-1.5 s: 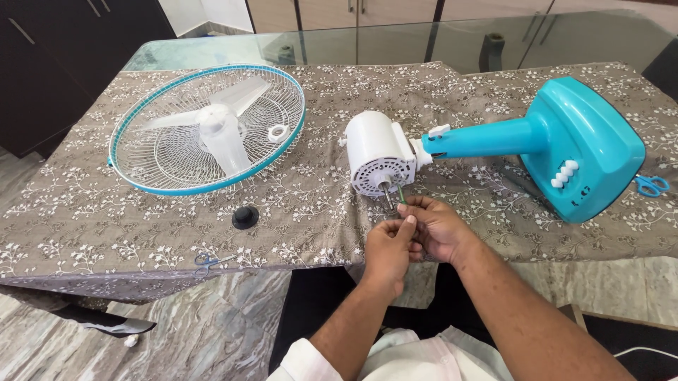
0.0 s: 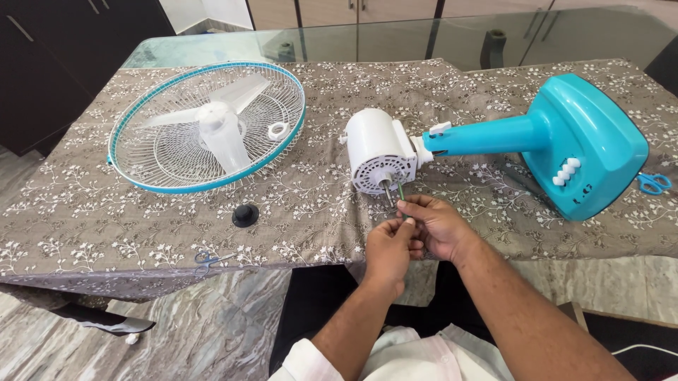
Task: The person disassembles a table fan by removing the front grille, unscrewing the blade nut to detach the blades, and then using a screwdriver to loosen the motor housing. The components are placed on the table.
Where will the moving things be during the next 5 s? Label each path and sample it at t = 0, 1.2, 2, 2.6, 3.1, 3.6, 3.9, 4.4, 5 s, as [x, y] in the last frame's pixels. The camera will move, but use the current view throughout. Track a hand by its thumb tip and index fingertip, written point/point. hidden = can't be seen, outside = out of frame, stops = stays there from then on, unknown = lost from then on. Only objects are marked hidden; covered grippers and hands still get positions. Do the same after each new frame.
green-handled screwdriver: [404, 203] [402, 208] [402, 208] [402, 203] [405, 211] [402, 206] [403, 205] [404, 211] [417, 190]
left hand: [410, 219]/[415, 226] [402, 221]/[406, 218] [402, 218]/[406, 219] [408, 219]/[405, 218] [402, 221]/[406, 219] [406, 219]/[407, 219] [408, 219]/[406, 218] [405, 220]/[410, 221] [392, 199]/[383, 203]
right hand: [404, 203]/[403, 205] [408, 206]/[400, 197] [405, 204]/[402, 196] [406, 204]/[403, 196] [407, 205]/[402, 199] [406, 203]/[400, 196] [406, 202]/[400, 194] [406, 203]/[402, 197] [419, 198]/[413, 184]

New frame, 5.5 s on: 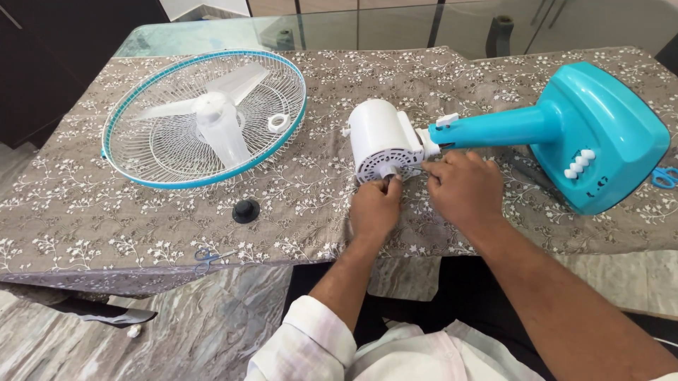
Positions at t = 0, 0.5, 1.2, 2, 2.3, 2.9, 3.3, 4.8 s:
green-handled screwdriver: [425, 169] [423, 167] [421, 164] [420, 166] [420, 167] [431, 164] [431, 165] [406, 204]
left hand: [397, 179]/[398, 202] [397, 181]/[398, 197] [397, 183]/[401, 198] [402, 189]/[396, 199] [397, 192]/[391, 195] [396, 197]/[392, 197] [396, 195]/[392, 194] [403, 186]/[390, 194]
right hand: [431, 178]/[425, 167] [423, 181]/[424, 173] [429, 172]/[423, 167] [426, 174]/[421, 165] [431, 169]/[422, 166] [429, 170]/[430, 165] [430, 169]/[431, 166] [411, 197]/[402, 195]

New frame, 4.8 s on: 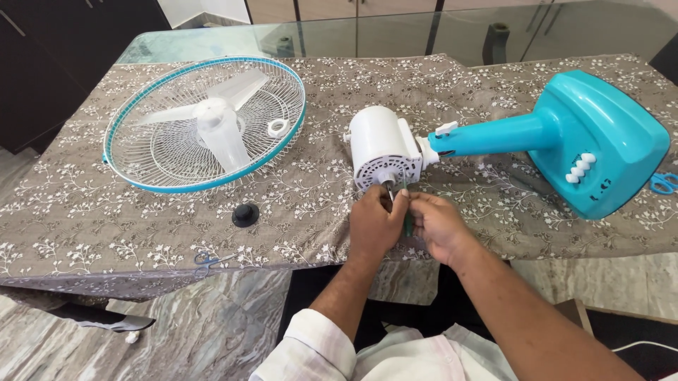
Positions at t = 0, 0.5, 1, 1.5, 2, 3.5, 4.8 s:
left hand: [403, 191]/[391, 200] [396, 204]/[375, 199] [405, 218]/[382, 210] [411, 227]/[384, 213] [402, 221]/[384, 204] [404, 214]/[396, 199] [414, 218]/[393, 204]

